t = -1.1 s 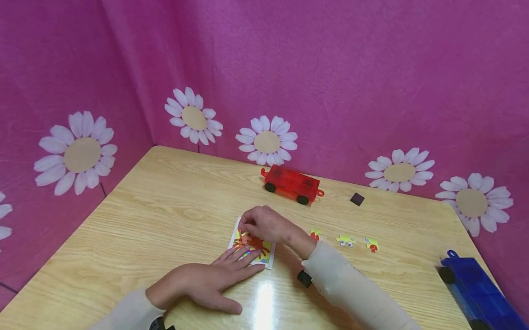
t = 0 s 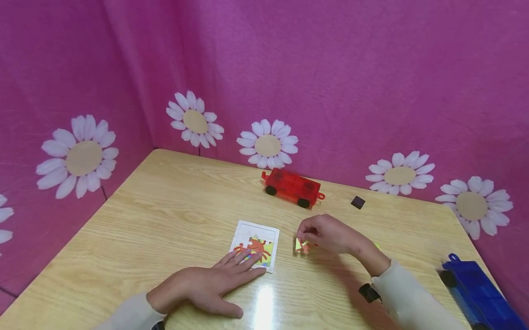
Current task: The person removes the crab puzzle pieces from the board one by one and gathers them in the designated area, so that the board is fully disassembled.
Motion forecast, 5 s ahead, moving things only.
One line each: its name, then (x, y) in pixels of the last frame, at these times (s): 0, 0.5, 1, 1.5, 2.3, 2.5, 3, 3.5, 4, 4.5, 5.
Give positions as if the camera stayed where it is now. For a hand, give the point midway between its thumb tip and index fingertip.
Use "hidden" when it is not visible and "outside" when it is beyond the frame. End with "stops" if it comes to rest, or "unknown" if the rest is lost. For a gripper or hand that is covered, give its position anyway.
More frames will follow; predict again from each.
yellow puzzle edge piece with orange crab arm: (302, 247) (320, 258) stops
right hand: (302, 237) (319, 247) (319, 248) (319, 247) (310, 241) (298, 238) (267, 234) (263, 236) (264, 235) (261, 234) (260, 230)

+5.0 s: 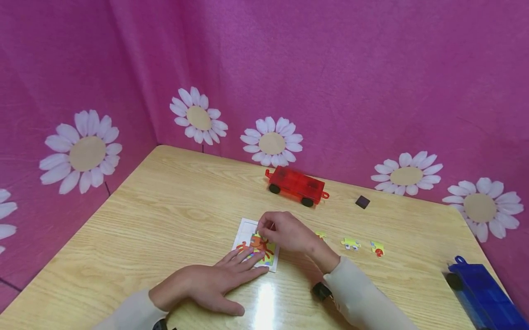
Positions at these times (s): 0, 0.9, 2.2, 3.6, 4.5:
orange crab body center puzzle piece: (259, 241) (293, 243) (357, 264) stops
right hand: (263, 229) (298, 228) (357, 250) (331, 235) (276, 230)

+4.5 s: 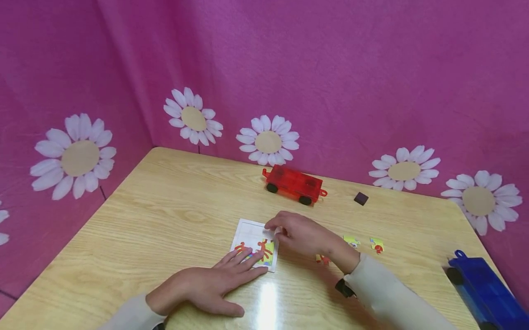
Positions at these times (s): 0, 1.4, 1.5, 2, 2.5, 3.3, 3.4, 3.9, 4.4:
yellow puzzle edge piece with orange crab arm: (266, 246) (266, 245) (266, 246) (266, 246) (266, 245) (318, 249) (327, 249) (375, 264) (385, 270)
right hand: (274, 230) (269, 236) (269, 236) (267, 235) (268, 234) (318, 237) (328, 238) (371, 252) (381, 257)

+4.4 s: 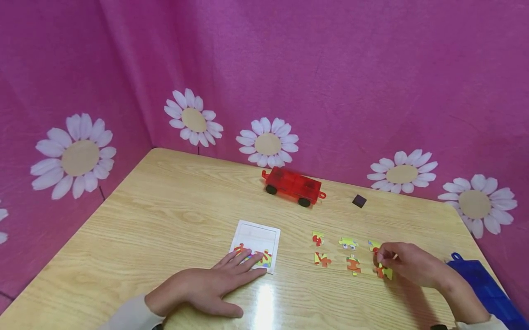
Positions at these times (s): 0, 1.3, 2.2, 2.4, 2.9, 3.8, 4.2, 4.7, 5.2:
left hand: (258, 284) (260, 271) (249, 236) stops
right hand: (379, 258) (320, 242) (252, 247) (250, 248) (250, 249) (250, 249) (250, 248) (247, 243) (246, 240)

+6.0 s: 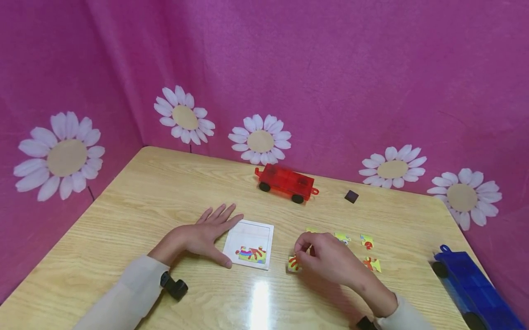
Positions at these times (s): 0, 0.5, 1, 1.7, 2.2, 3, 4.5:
corner puzzle piece with red crab legs: (294, 264) (316, 279) stops
right hand: (299, 250) (319, 263) (318, 265) (293, 249) (260, 246) (252, 249) (250, 245)

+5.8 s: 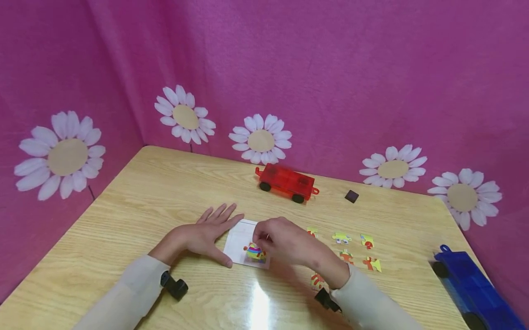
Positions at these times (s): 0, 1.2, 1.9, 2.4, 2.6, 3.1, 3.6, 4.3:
rainbow-striped puzzle piece: (255, 250) (351, 285) (350, 285) (349, 286) (350, 285) (350, 285) hidden hidden
right hand: (262, 241) (352, 271) (351, 274) (349, 272) (341, 265) (300, 249) (270, 249) (265, 252)

